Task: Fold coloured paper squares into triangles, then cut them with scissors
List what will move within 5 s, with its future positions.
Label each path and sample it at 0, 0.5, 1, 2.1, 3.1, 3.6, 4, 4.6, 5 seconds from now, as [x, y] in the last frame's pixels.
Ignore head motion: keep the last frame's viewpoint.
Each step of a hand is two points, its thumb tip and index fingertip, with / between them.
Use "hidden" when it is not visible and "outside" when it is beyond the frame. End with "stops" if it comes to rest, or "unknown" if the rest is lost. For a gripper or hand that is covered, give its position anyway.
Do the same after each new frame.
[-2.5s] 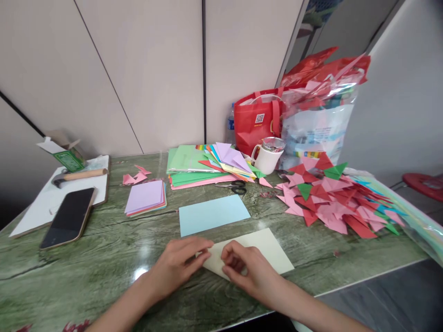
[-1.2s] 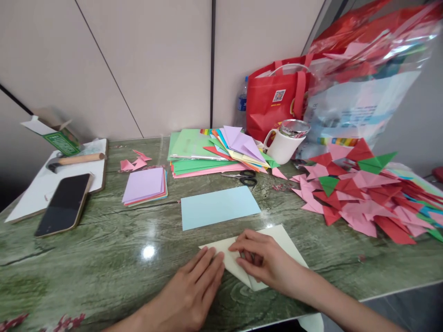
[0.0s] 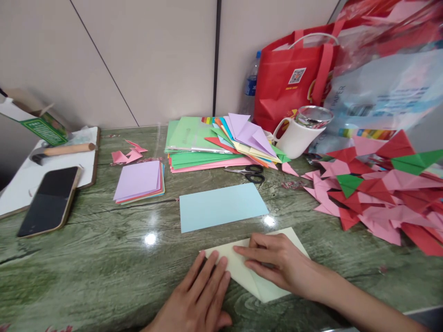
pale yellow paper sheet: [255, 264] [254, 264] [254, 263] [255, 264] [257, 265] [261, 262] [234, 257] [231, 269] [228, 273]
left hand: [229, 310]/[230, 275] [227, 312]/[231, 276] [227, 311]/[231, 276] [224, 312]/[219, 253] outside/[251, 291] outside/[252, 292] outside/[222, 290] [223, 282]/[229, 276] [222, 269]/[233, 244]
right hand: [248, 263]/[231, 251] [246, 270]/[232, 251] [246, 271]/[232, 250] [245, 272]/[233, 254] [241, 292]/[235, 254] [229, 258]/[236, 242] [261, 246]/[259, 227] [254, 262]/[251, 240] [250, 291]/[235, 268]

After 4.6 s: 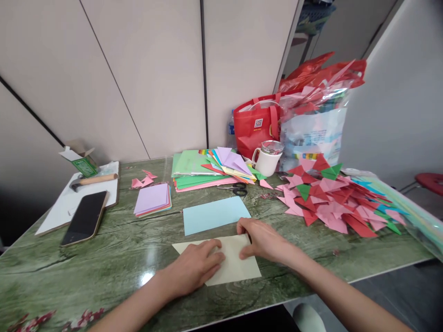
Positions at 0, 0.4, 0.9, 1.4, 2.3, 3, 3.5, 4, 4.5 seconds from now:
left hand: [218, 264]/[223, 262] [219, 259]/[225, 238] [209, 264]/[232, 262] [206, 264]/[229, 266] [215, 265]/[229, 266] stops
right hand: [243, 253]/[239, 236] [238, 270]/[226, 253] [248, 266]/[236, 256] [248, 265]/[239, 260] [248, 259]/[239, 259] [247, 258]/[238, 258] [251, 258]/[242, 261] [252, 258]/[243, 261] [253, 262]/[244, 262]

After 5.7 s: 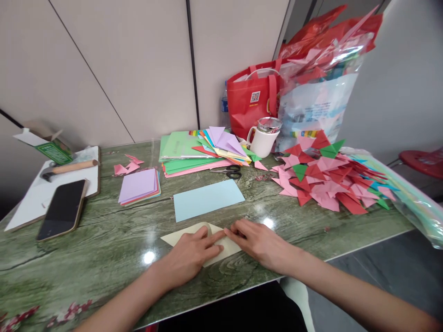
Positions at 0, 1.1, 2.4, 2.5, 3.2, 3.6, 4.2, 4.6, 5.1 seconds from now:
pale yellow paper sheet: [210, 243] [211, 242] [226, 144] stops
light blue paper sheet: [208, 199] [208, 199] [206, 201] [206, 202] [218, 216] [227, 225] [228, 232] [225, 237] [223, 238]
left hand: [202, 250]/[216, 253] [202, 242]/[208, 222] [183, 223]/[191, 221] [183, 223]/[191, 220] [197, 243]/[203, 224] [191, 241]/[201, 223] [202, 244]/[203, 218] [198, 261]/[206, 248] [200, 268]/[208, 248]
right hand: [236, 241]/[226, 236] [253, 248]/[255, 253] [238, 154]/[236, 136] [240, 158]/[235, 139] [210, 243]/[206, 225] [206, 239]/[208, 241] [204, 253]/[210, 249] [209, 253]/[207, 227] [214, 239]/[206, 233]

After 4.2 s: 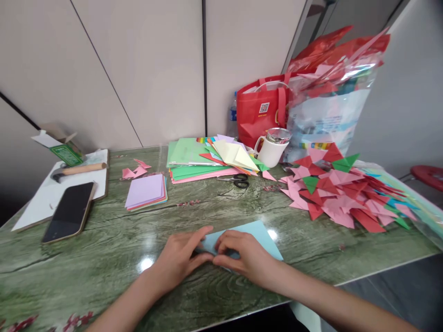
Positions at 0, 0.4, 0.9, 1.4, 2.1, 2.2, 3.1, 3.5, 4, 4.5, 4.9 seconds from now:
left hand: [211, 255]/[214, 228] [207, 275]/[216, 261] [209, 282]/[217, 260] [212, 289]/[217, 259] [208, 281]/[214, 259] [207, 281]/[213, 259] [207, 285]/[213, 260] [208, 285]/[213, 259] [208, 282]/[212, 256] [208, 283]/[211, 246] [209, 286]/[206, 242]
right hand: [213, 265]/[219, 261] [218, 265]/[216, 237] [223, 251]/[214, 244] [226, 247]/[214, 246] [225, 246]/[214, 246] [225, 245]/[213, 245] [226, 244]/[214, 245] [226, 245]/[214, 245] stops

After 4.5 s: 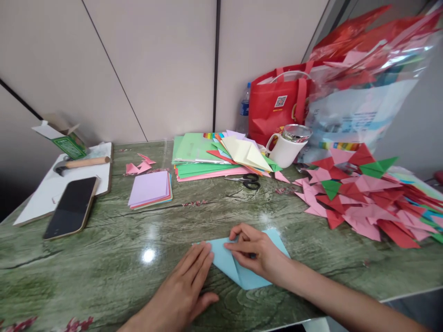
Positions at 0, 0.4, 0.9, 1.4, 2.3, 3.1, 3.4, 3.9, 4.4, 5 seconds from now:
light blue paper sheet: [242, 257] [243, 259] [241, 260] [246, 265] [244, 264] [218, 260] [219, 257] [217, 258] [216, 258] [217, 254]
left hand: [216, 294]/[220, 254] [216, 297]/[215, 250] outside/[240, 282] outside/[243, 288] outside/[242, 286] [208, 290]/[216, 275] [213, 265]/[229, 260] [218, 254]/[223, 247] [215, 253]/[223, 233] [214, 244]/[221, 226]
right hand: [234, 252]/[223, 253] [232, 252]/[224, 255] [232, 252]/[225, 256] [222, 256]/[218, 257] [190, 236]/[190, 237] [237, 239]/[232, 228] [243, 232]/[241, 228] [246, 269]/[237, 254] [237, 252]/[227, 236] [240, 268]/[218, 233]

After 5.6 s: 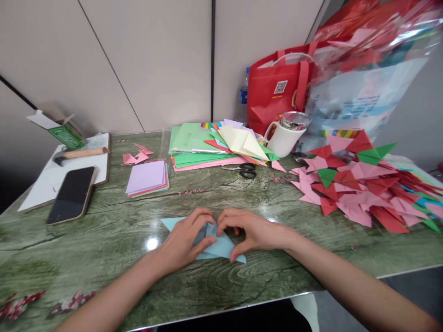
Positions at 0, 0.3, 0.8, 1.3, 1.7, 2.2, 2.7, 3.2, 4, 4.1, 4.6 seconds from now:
left hand: [213, 237]/[215, 228] [216, 244]/[220, 236] [213, 243]/[219, 239] [213, 244]/[218, 241] [213, 244]/[218, 239] [213, 244]/[218, 239] [213, 244]/[218, 239] [213, 244]/[219, 243] [211, 243]/[226, 241] stops
right hand: [228, 266]/[217, 241] [231, 258]/[224, 245] [233, 257]/[223, 244] [236, 257]/[224, 247] [240, 255]/[224, 247] [240, 255]/[224, 247] [240, 256]/[224, 247] [240, 256]/[230, 250] stops

